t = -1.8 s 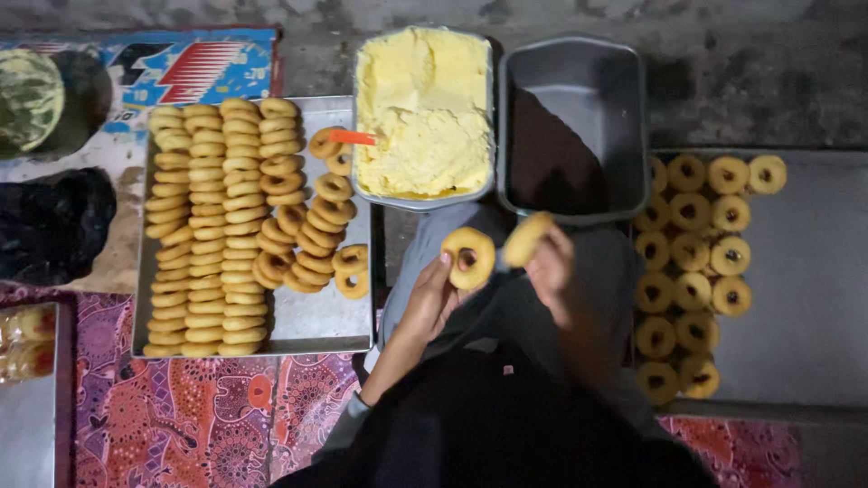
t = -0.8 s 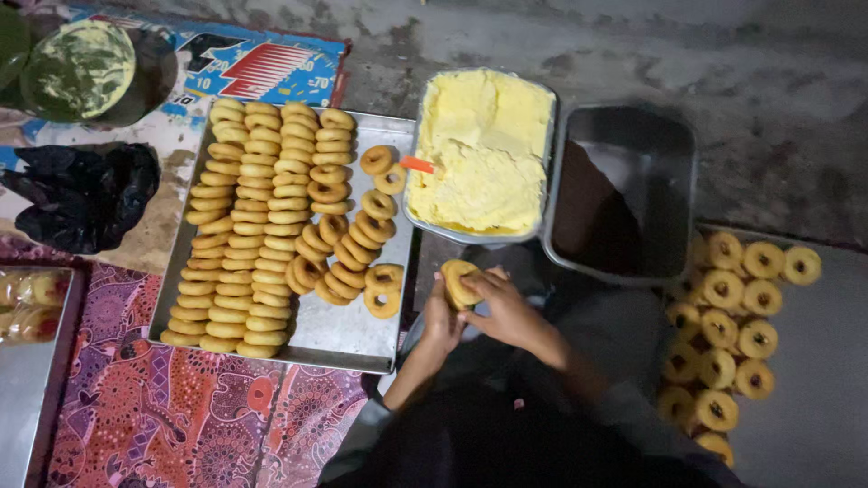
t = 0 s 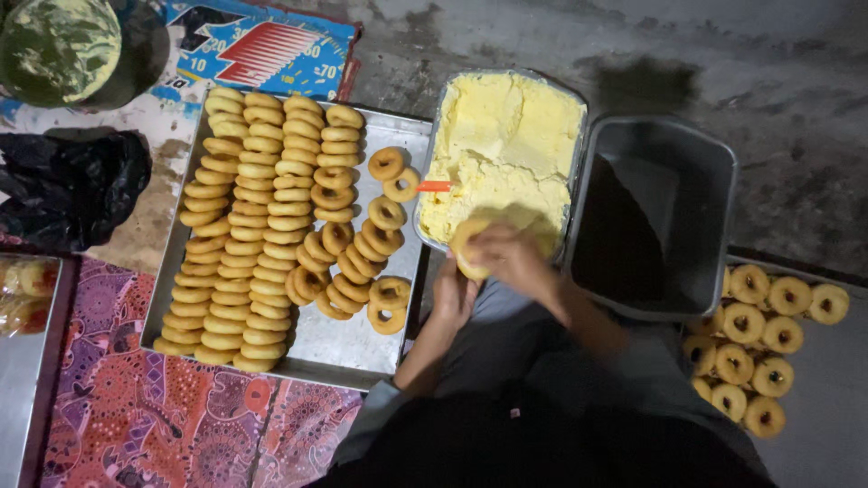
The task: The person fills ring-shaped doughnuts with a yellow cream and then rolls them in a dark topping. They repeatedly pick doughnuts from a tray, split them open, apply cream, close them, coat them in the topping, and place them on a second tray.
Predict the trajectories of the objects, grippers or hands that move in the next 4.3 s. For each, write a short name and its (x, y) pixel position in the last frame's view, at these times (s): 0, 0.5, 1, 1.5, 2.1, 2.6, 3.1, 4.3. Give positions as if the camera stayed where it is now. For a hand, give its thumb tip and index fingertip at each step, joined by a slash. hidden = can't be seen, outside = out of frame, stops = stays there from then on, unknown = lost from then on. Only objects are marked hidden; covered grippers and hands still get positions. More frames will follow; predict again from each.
golden ring doughnut: (471, 258) (479, 257) (474, 263) (497, 262) (593, 239) (601, 256) (790, 466) hidden
golden ring doughnut: (475, 239) (528, 193) (477, 247) (541, 257) (650, 262) (630, 250) (807, 464) (763, 458)
golden ring doughnut: (382, 236) (382, 236) (382, 236) (382, 236) (382, 236) (382, 236) (382, 236) (404, 271)
golden ring doughnut: (387, 213) (387, 213) (387, 213) (387, 213) (387, 213) (387, 213) (387, 213) (384, 260)
left hand: (448, 250)/(467, 241) (456, 258)/(471, 244) (449, 265)/(464, 249) (477, 268)/(492, 251) (604, 252)/(604, 230) (586, 241)/(606, 239) (532, 281)/(535, 267) (398, 272)/(396, 254)
right hand: (479, 255)/(475, 243) (513, 210)/(508, 206) (487, 260)/(476, 251) (528, 279)/(527, 262) (652, 263)/(648, 252) (634, 252)/(663, 237) (815, 431)/(810, 426) (510, 288)/(512, 270)

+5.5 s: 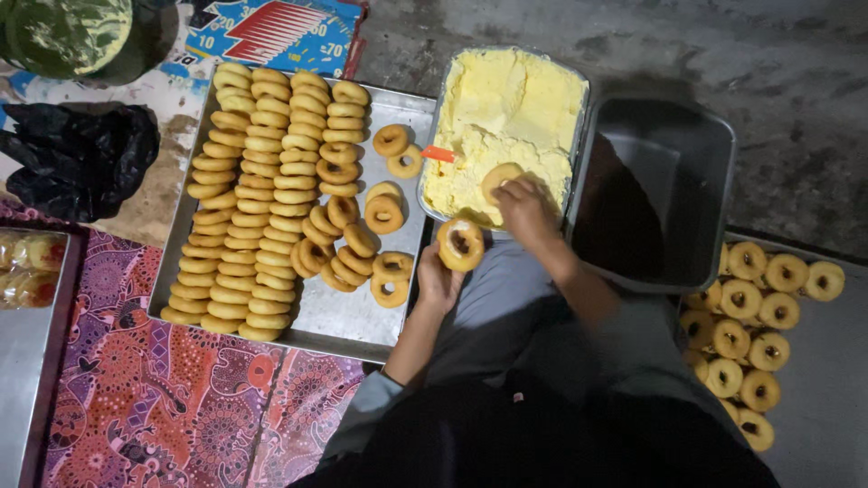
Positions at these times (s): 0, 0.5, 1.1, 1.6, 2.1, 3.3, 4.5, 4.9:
golden ring doughnut: (460, 244) (455, 243) (460, 236) (492, 245) (594, 220) (756, 397) hidden hidden
golden ring doughnut: (503, 183) (460, 230) (510, 189) (499, 227) (612, 243) (775, 395) (744, 480) (744, 480)
golden ring doughnut: (389, 289) (389, 289) (389, 289) (389, 289) (389, 289) (389, 289) (384, 279) (375, 313)
left hand: (436, 240)/(454, 227) (438, 238)/(451, 223) (433, 235)/(453, 221) (476, 236)/(491, 223) (591, 223)/(590, 216) (579, 255)/(591, 237) (383, 286)/(374, 260) (367, 313)/(352, 299)
right hand: (497, 209)/(490, 201) (470, 244)/(464, 229) (499, 208)/(494, 197) (504, 255)/(498, 238) (621, 244)/(620, 239) (776, 407)/(778, 395) (670, 323)/(682, 306) (405, 300)/(391, 281)

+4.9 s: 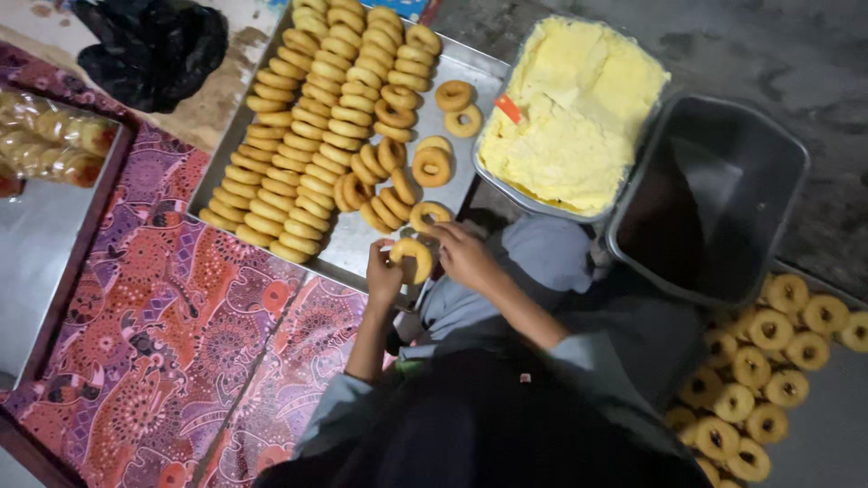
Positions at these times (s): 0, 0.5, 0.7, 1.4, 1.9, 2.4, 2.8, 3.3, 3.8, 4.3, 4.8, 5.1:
golden ring doughnut: (411, 260) (399, 243) (444, 220) (487, 193) (501, 195) (519, 204) (526, 227) (524, 210) (555, 236) (543, 238) (568, 258) (606, 259)
golden ring doughnut: (431, 218) (427, 206) (552, 136) (532, 151) (518, 172) (573, 181) (547, 193) (598, 230) (614, 238) (613, 233) (594, 239) (645, 247)
left hand: (402, 259)/(391, 243) (378, 228)/(404, 221) (417, 203)/(448, 205) (459, 184)/(484, 176) (481, 192)/(499, 182) (492, 196)/(516, 189) (501, 216)/(524, 209) (501, 211)/(519, 201) (530, 232)/(548, 231) (518, 229)/(542, 225) (546, 254)/(563, 249) (592, 252)/(601, 255)
right hand: (446, 253)/(437, 231) (439, 215)/(440, 203) (531, 161)/(530, 145) (525, 167)/(521, 156) (509, 185)/(510, 169) (555, 212)/(551, 182) (545, 222)/(549, 203) (631, 236)/(609, 216) (637, 256)/(635, 233) (593, 257)/(600, 233) (601, 256)/(606, 241) (641, 249)/(650, 238)

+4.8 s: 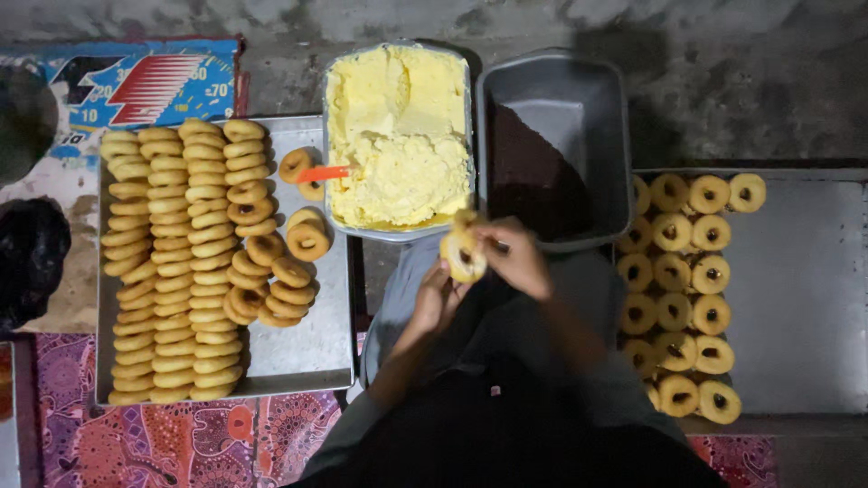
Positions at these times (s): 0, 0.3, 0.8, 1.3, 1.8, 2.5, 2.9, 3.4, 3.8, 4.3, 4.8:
golden ring doughnut: (462, 256) (494, 241) (521, 201) (494, 201) (527, 207) (815, 244) (783, 214) hidden hidden hidden hidden
golden ring doughnut: (468, 233) (528, 210) (575, 203) (551, 200) (535, 193) (821, 237) (787, 208) (763, 186) stops
browned ring doughnut: (306, 240) (306, 240) (306, 240) (306, 240) (306, 240) (306, 240) (306, 240) (306, 240) (284, 232) (338, 290) (410, 365)
pale golden ring doughnut: (305, 222) (305, 222) (305, 222) (305, 222) (305, 222) (305, 222) (305, 222) (305, 222) (305, 222) (358, 276) (418, 337)
left hand: (442, 262)/(457, 249) (480, 241)/(491, 238) (519, 212)/(517, 202) (472, 198)/(489, 189) (506, 202)/(523, 194) (454, 226)/(456, 212) (393, 244)/(390, 230) (374, 290)/(374, 280) (307, 234)/(290, 223) (323, 227)/(297, 221) (413, 331)/(425, 322)
right hand: (486, 241)/(482, 227) (529, 211)/(532, 198) (607, 199)/(589, 191) (521, 207)/(519, 197) (554, 201)/(574, 178) (823, 234)/(826, 235) (792, 209)/(787, 213) (689, 257)/(693, 262) (618, 240)/(627, 236) (594, 269)/(597, 263) (431, 335)/(423, 308)

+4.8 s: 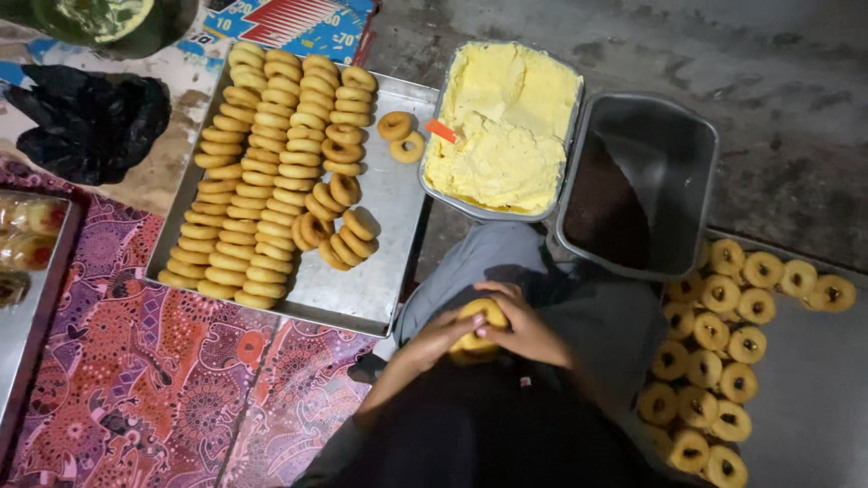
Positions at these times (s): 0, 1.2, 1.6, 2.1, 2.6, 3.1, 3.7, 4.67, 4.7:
browned ring doughnut: (473, 340) (426, 246) (436, 228) (443, 226) (428, 218) (423, 220) (433, 228) (470, 249) (471, 251)
pale golden ring doughnut: (481, 319) (478, 171) (475, 159) (478, 162) (445, 218) (441, 217) (446, 222) (490, 252) (491, 256)
left hand: (472, 314)/(481, 311) (400, 242)/(424, 235) (409, 225)/(434, 214) (417, 228)/(438, 216) (420, 233)/(432, 218) (418, 234)/(431, 222) (421, 236)/(439, 224) (459, 270)/(466, 252) (460, 269)/(466, 250)
right hand: (491, 321)/(491, 294) (474, 192)/(467, 177) (468, 185)/(461, 169) (470, 189)/(466, 176) (450, 234)/(442, 219) (443, 238)/(433, 222) (456, 235)/(454, 218) (505, 267)/(500, 254) (506, 267)/(502, 252)

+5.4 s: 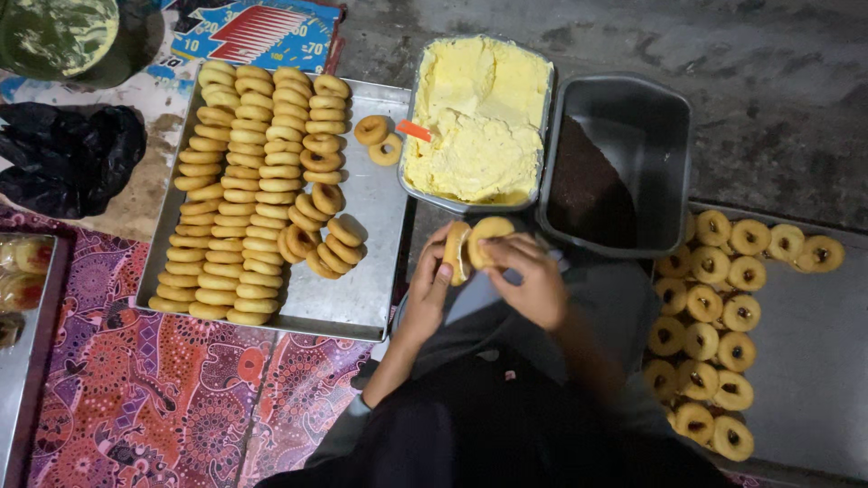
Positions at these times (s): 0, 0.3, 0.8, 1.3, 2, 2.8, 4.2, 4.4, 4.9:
browned ring doughnut: (457, 252) (459, 251) (460, 255) (460, 247) (456, 247) (464, 260) (557, 220) stops
pale golden ring doughnut: (491, 241) (489, 231) (521, 231) (512, 240) (488, 235) (508, 226) (606, 219) (585, 223) (572, 206)
left hand: (450, 263)/(459, 254) (442, 263)/(456, 253) (428, 258)/(450, 241) (443, 268)/(450, 250) (443, 260)/(454, 250) (440, 262)/(459, 246) (541, 214)/(554, 213) (534, 216)/(551, 212) (544, 216)/(561, 209)
right hand: (487, 271)/(485, 242) (493, 256)/(496, 236) (555, 223)/(526, 212) (533, 246)/(526, 220) (480, 256)/(478, 236) (500, 253)/(495, 234) (608, 224)/(611, 216) (583, 220)/(585, 213) (584, 212)/(590, 199)

